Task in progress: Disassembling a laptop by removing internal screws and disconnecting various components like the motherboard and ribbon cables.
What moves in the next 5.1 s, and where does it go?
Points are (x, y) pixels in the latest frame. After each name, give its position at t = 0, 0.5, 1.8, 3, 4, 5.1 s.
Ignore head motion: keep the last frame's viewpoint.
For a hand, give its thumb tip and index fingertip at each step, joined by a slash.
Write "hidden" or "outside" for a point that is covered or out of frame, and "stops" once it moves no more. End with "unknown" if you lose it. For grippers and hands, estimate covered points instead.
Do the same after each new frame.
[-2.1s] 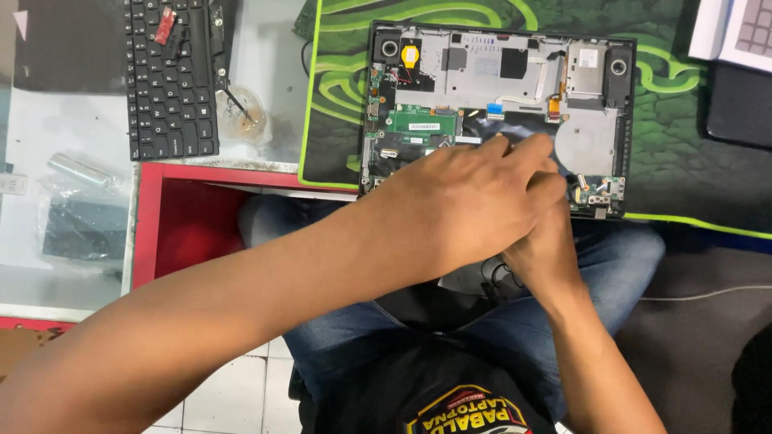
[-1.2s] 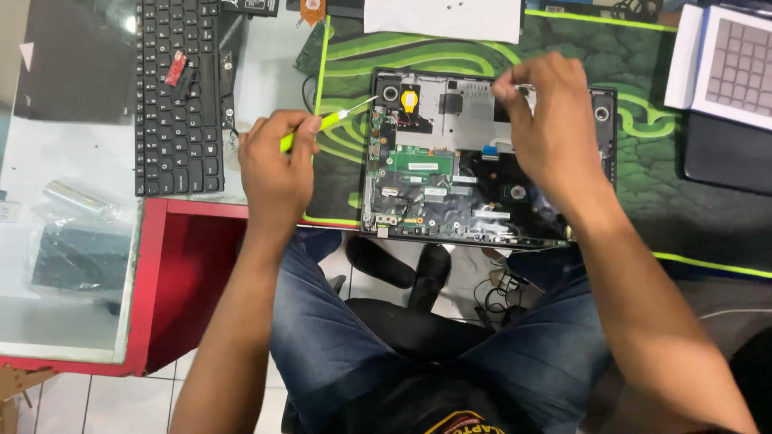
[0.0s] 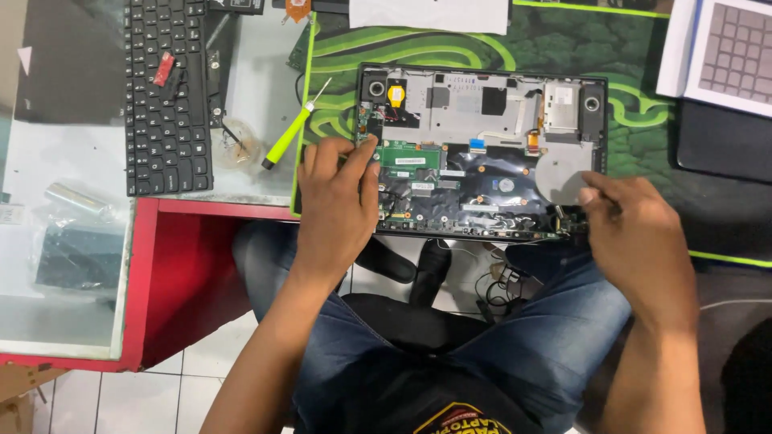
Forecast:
left hand: (373, 168)/(375, 138) (458, 234)/(451, 135) (462, 235)/(519, 102) (424, 234)/(420, 223) (382, 168)/(376, 165) (455, 215)/(449, 228)
right hand: (588, 195)/(583, 176) (547, 272)/(554, 204) (550, 245)/(560, 192) (556, 242)/(556, 193) (526, 195)/(527, 178) (543, 171)/(555, 205)

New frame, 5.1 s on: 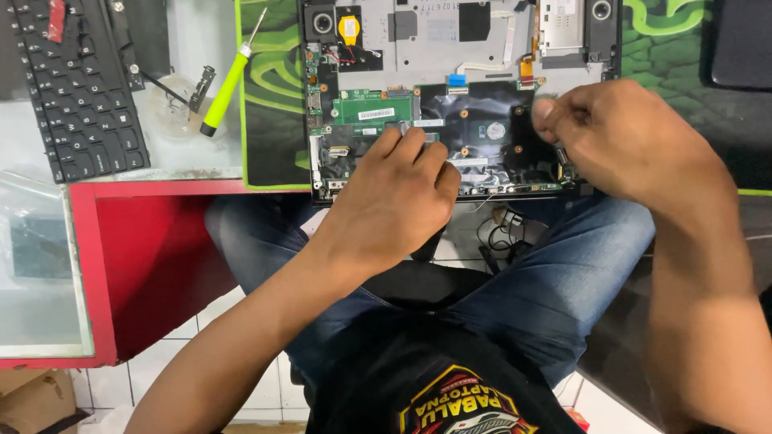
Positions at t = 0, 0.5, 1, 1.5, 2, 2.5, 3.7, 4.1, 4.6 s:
left hand: (434, 172)/(427, 188) (435, 169)/(423, 206) (444, 191)/(430, 221) (425, 217)/(427, 210) (419, 214)/(425, 207) (423, 215)/(427, 206) (530, 212)/(539, 163) (532, 189)/(560, 151) (530, 184)/(558, 157)
right hand: (539, 107)/(555, 148) (528, 112)/(549, 143) (516, 115)/(542, 137) (529, 110)/(550, 126) (532, 108)/(559, 133) (530, 115)/(554, 140) (614, 181)/(614, 171) (614, 179)/(619, 166) (617, 178)/(619, 165)

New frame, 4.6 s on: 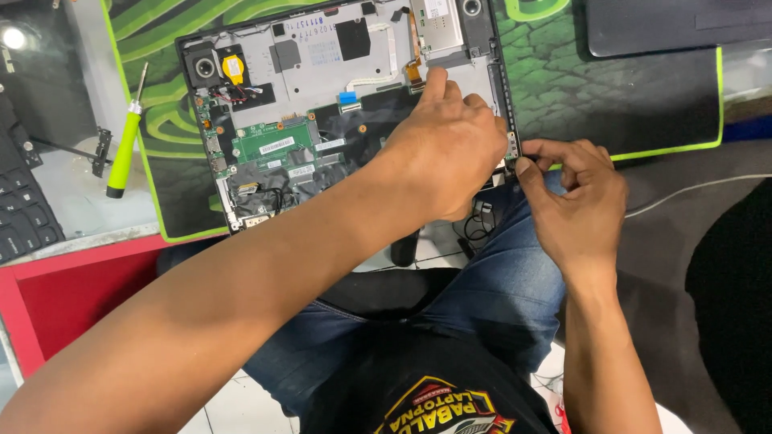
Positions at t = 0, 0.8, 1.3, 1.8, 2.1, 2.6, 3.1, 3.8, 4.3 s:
left hand: (446, 181)/(471, 149) (457, 196)/(473, 132) (352, 155)/(354, 116) (229, 228)/(222, 230) (220, 225)/(223, 217) (217, 228)/(218, 220) (215, 230)/(214, 219) (212, 229)/(215, 220) (239, 225)/(241, 236)
right hand: (525, 160)/(523, 148) (522, 160)/(541, 124) (500, 180)/(488, 140) (435, 138)/(467, 147) (417, 137)/(444, 137) (434, 128)/(458, 138) (443, 123)/(469, 136) (441, 126)/(471, 144) (437, 136)/(466, 129)

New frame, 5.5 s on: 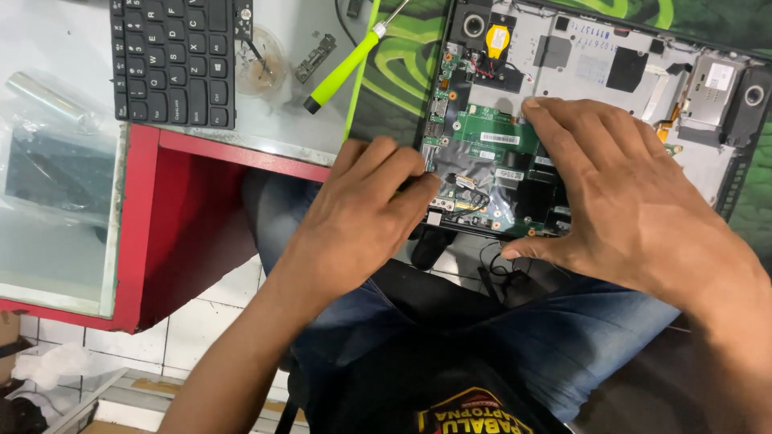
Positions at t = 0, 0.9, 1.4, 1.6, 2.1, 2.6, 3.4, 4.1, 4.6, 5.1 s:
black insulating film flap: (470, 171) (470, 171) (470, 171) (470, 171) (470, 171) (470, 171) (459, 176) (453, 168) (450, 171) (458, 171)
black display cable with silver connector: (464, 182) (464, 182) (464, 182) (464, 182) (464, 182) (464, 182) hidden hidden hidden (473, 205)
left hand: (427, 186)/(424, 185) (417, 157)/(401, 176) (413, 109)/(408, 110) (416, 100)/(409, 103) (395, 83)/(403, 96) (398, 86)/(406, 96) (394, 89)/(402, 106) (388, 90)/(396, 109) (392, 89)/(393, 112) (385, 91)/(394, 116)
right hand: (511, 260)/(530, 105) (487, 239)/(502, 154) (458, 197)/(458, 145) (479, 155)/(469, 121) (463, 143)/(457, 104) (467, 129)/(466, 110) (453, 179)/(461, 150) (424, 195)/(423, 189) (426, 203)/(431, 198) (455, 187)/(451, 186)

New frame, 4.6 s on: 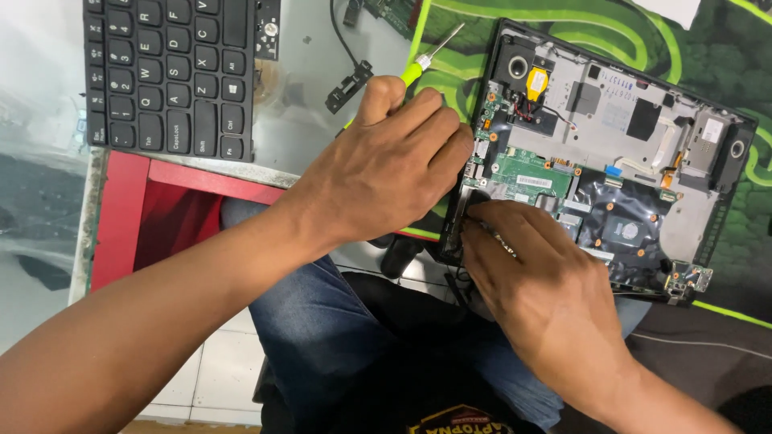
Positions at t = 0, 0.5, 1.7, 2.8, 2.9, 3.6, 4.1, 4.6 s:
black insulating film flap: (482, 205) (488, 204) (506, 202) (501, 203) (499, 210) stops
black display cable with silver connector: hidden (513, 244) (503, 228) (497, 232) (494, 243) (522, 276) (518, 228) (518, 228)
left hand: (447, 125)/(441, 147) (439, 127)/(441, 151) (453, 128)/(463, 133) (459, 137)/(468, 144) (455, 137)/(465, 142) (488, 218)/(463, 214) (449, 220)/(468, 228) (432, 226)/(474, 205)
right hand: (469, 243)/(474, 237) (493, 224)/(492, 224) (530, 199)/(529, 201) (525, 255)/(523, 219) (508, 274)/(511, 234) (526, 307)/(528, 288) (577, 292)/(640, 176) (585, 279)/(628, 161)

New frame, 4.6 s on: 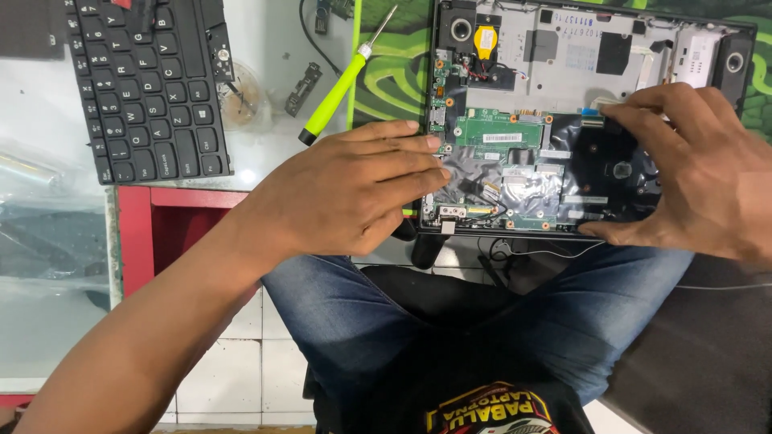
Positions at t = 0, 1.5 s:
left hand: (409, 207)/(443, 180) (460, 214)/(452, 173)
right hand: (592, 235)/(611, 104) (573, 239)/(606, 134)

